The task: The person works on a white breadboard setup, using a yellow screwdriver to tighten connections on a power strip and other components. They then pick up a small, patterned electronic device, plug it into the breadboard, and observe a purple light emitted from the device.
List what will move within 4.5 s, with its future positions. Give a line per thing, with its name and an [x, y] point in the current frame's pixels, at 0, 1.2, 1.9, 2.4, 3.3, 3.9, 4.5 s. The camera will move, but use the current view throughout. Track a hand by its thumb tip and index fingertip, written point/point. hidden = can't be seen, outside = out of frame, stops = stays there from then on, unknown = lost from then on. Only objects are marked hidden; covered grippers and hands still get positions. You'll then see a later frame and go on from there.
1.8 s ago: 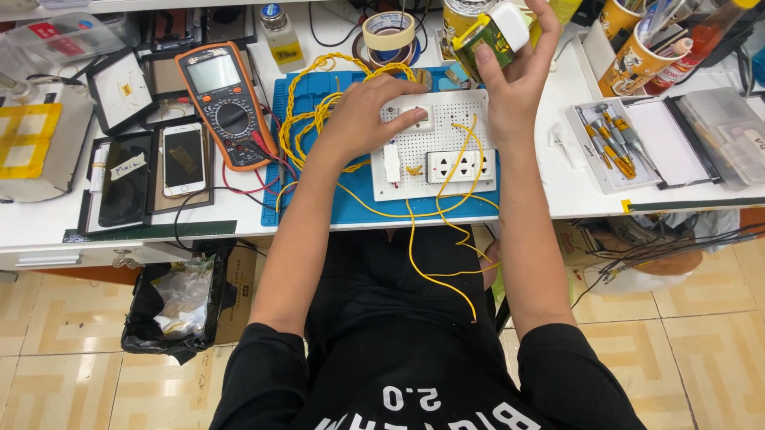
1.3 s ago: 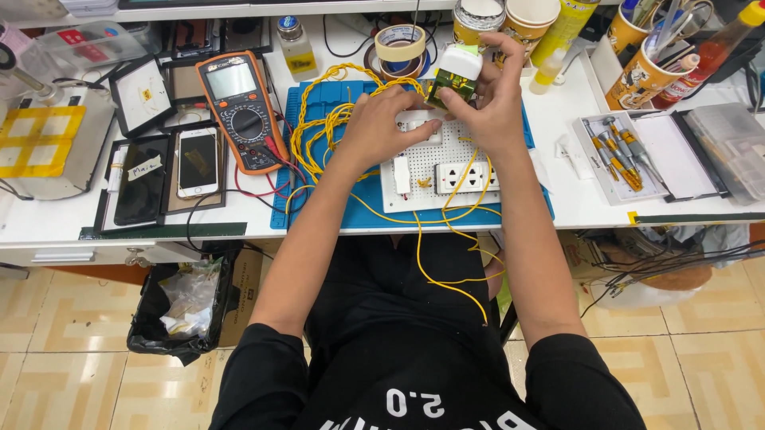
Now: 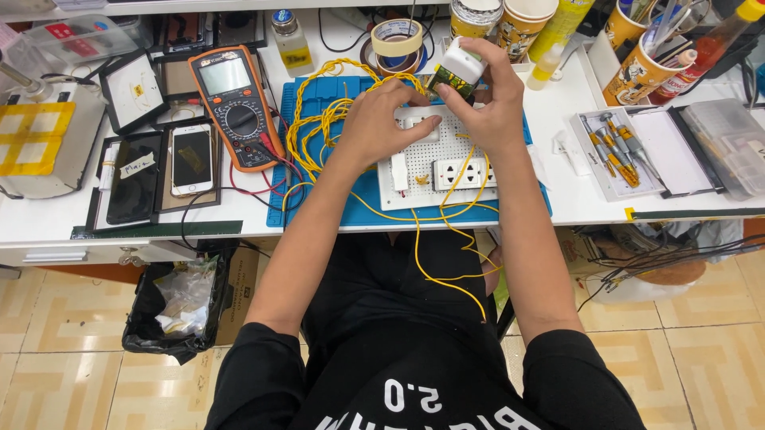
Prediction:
left hand: [440, 119]/[427, 106] [438, 123]/[431, 74] [432, 113]/[426, 62] [425, 121]/[428, 70] [434, 118]/[417, 102] [434, 121]/[419, 91] [435, 124]/[422, 92]
right hand: [441, 87]/[463, 47] [451, 78]/[473, 40] [443, 87]/[485, 48] [445, 87]/[482, 48] [445, 84]/[466, 48] stops

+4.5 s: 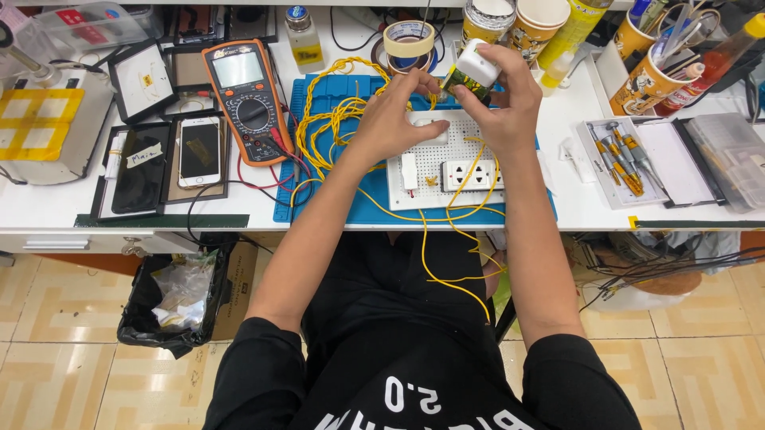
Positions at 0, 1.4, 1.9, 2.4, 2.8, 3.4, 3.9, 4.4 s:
yellow-black patterned device with white cap: [472, 72] [462, 85] [447, 93] [446, 96] [437, 90] [440, 91] [451, 89] [448, 87]
left hand: [447, 125]/[435, 92] [423, 76]/[427, 80] [449, 119]/[433, 45] [452, 124]/[426, 35] [448, 116]/[414, 23] [445, 110]/[418, 25] [453, 118]/[436, 49] [443, 112]/[441, 56]
right hand: [456, 86]/[482, 51] [442, 97]/[463, 57] [444, 106]/[443, 73] [431, 127]/[439, 58] [429, 133]/[446, 48] [437, 118]/[447, 53] [440, 117]/[457, 49] [441, 117]/[466, 40]

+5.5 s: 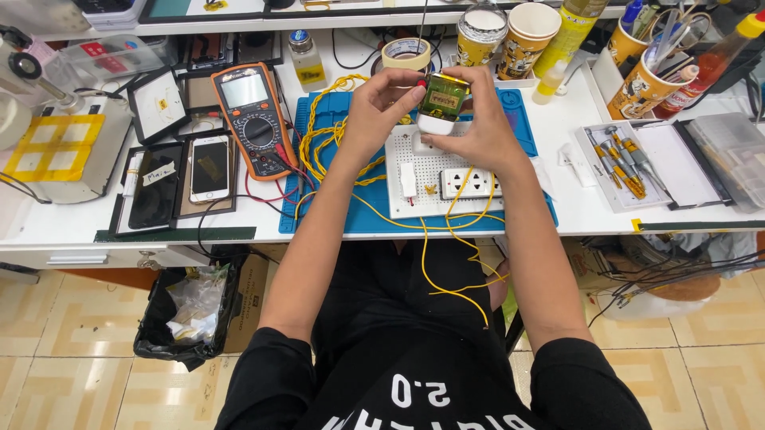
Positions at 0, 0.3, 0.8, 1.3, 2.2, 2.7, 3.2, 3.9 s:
yellow-black patterned device with white cap: [442, 103] [445, 101] [445, 101] [442, 94] [439, 102] [444, 96] [444, 100] [439, 87]
left hand: [422, 92]/[422, 78] [421, 92]/[425, 75] [417, 91]/[422, 76] [415, 90]/[419, 74] [427, 94]/[421, 72] [433, 104]/[429, 62] [437, 122]/[419, 49] [425, 101]/[416, 49]
right hand: [422, 136]/[443, 73] [428, 129]/[449, 73] [429, 128]/[445, 72] [429, 125]/[458, 65] [425, 134]/[446, 70] [428, 119]/[445, 55] [421, 137]/[450, 59] [444, 110]/[465, 49]

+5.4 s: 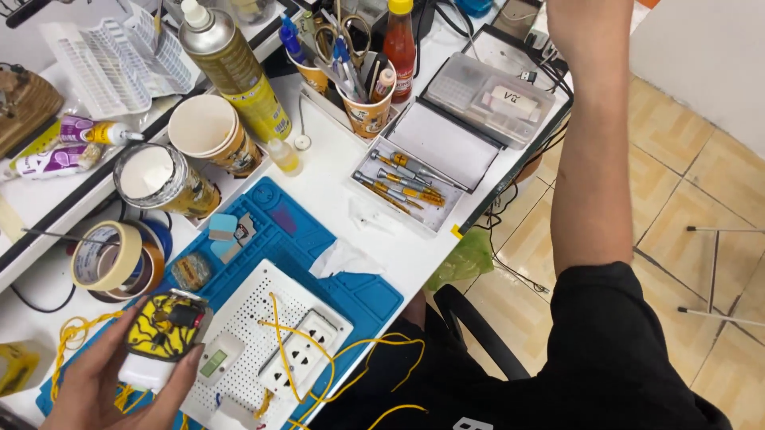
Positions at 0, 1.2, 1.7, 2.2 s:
yellow-black patterned device with white cap: [164, 338] [151, 359] [153, 363] [150, 383]
left hand: [200, 356]/[141, 304] [181, 365]/[126, 337] [187, 373]/[122, 346] [185, 392]/[115, 363]

